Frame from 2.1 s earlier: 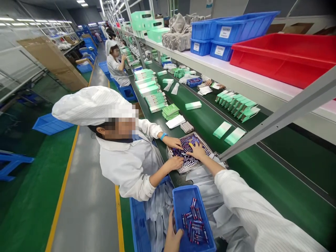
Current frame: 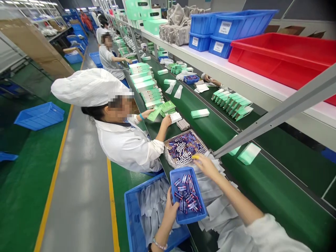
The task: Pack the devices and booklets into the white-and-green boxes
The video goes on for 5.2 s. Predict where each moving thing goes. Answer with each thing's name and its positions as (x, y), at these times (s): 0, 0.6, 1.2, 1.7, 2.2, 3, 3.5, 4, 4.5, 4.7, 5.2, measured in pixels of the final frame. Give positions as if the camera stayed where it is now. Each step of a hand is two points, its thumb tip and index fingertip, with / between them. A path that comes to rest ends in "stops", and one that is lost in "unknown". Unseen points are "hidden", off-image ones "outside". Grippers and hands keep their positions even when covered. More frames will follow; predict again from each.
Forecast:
small blue plastic tray: (187, 195) (184, 208) (186, 208) (186, 198) (187, 198) (187, 200) (188, 199) stops
bunch of blue-and-red batteries: (187, 195) (184, 208) (186, 208) (186, 198) (187, 197) stops
left hand: (179, 203)/(172, 186) (174, 217)/(166, 199) (175, 216)/(167, 199) (179, 204)/(169, 193) (181, 201)/(170, 194) (180, 205)/(171, 191) stops
right hand: (193, 162)/(190, 159) (189, 149)/(189, 145) (191, 154)/(190, 149) (192, 156)/(191, 152) (191, 153)/(191, 150) (193, 164)/(192, 161) (193, 154)/(194, 150) (192, 154)/(194, 148) (191, 152)/(193, 149) (192, 151)/(193, 148) (193, 149)/(194, 147)

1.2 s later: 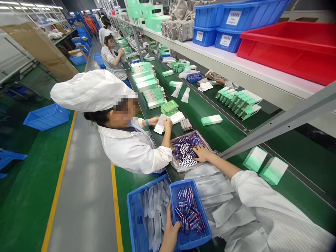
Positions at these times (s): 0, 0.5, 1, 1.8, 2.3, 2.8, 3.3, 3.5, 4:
small blue plastic tray: (190, 213) (190, 202) (191, 202) (191, 204) (191, 203) (191, 203) stops
bunch of blue-and-red batteries: (190, 213) (190, 202) (191, 201) stops
left hand: (178, 222)/(170, 202) (183, 208)/(172, 196) (185, 205)/(173, 196) (184, 209)/(174, 194) stops
right hand: (195, 155)/(194, 150) (195, 158)/(194, 153) (194, 154)/(195, 151) (197, 166)/(196, 163) (196, 155)/(198, 151) (195, 155)/(198, 149) (195, 154)/(197, 149) (195, 152)/(197, 149) (197, 150)/(198, 148)

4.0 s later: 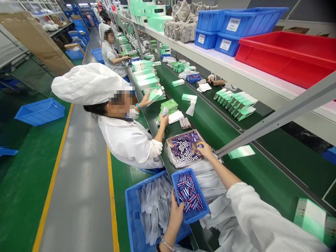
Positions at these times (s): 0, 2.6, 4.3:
right hand: (195, 148)/(196, 146) (190, 176)/(185, 169) (190, 156)/(190, 152)

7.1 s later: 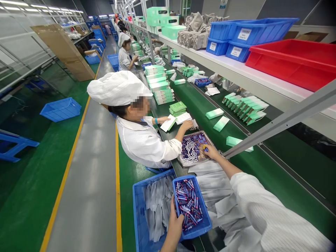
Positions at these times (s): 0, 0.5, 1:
right hand: (200, 149)/(200, 146) (198, 169)/(196, 167) (197, 152)/(198, 148)

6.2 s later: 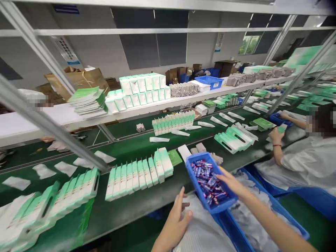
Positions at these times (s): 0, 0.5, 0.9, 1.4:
small blue plastic tray: (210, 181) (209, 139) (210, 147) (212, 149)
bunch of blue-and-red batteries: (209, 181) (209, 140) (210, 148) (212, 149)
right hand: (216, 176)/(211, 169) (212, 137)/(212, 138) (217, 144)/(216, 143) (214, 168)/(213, 161)

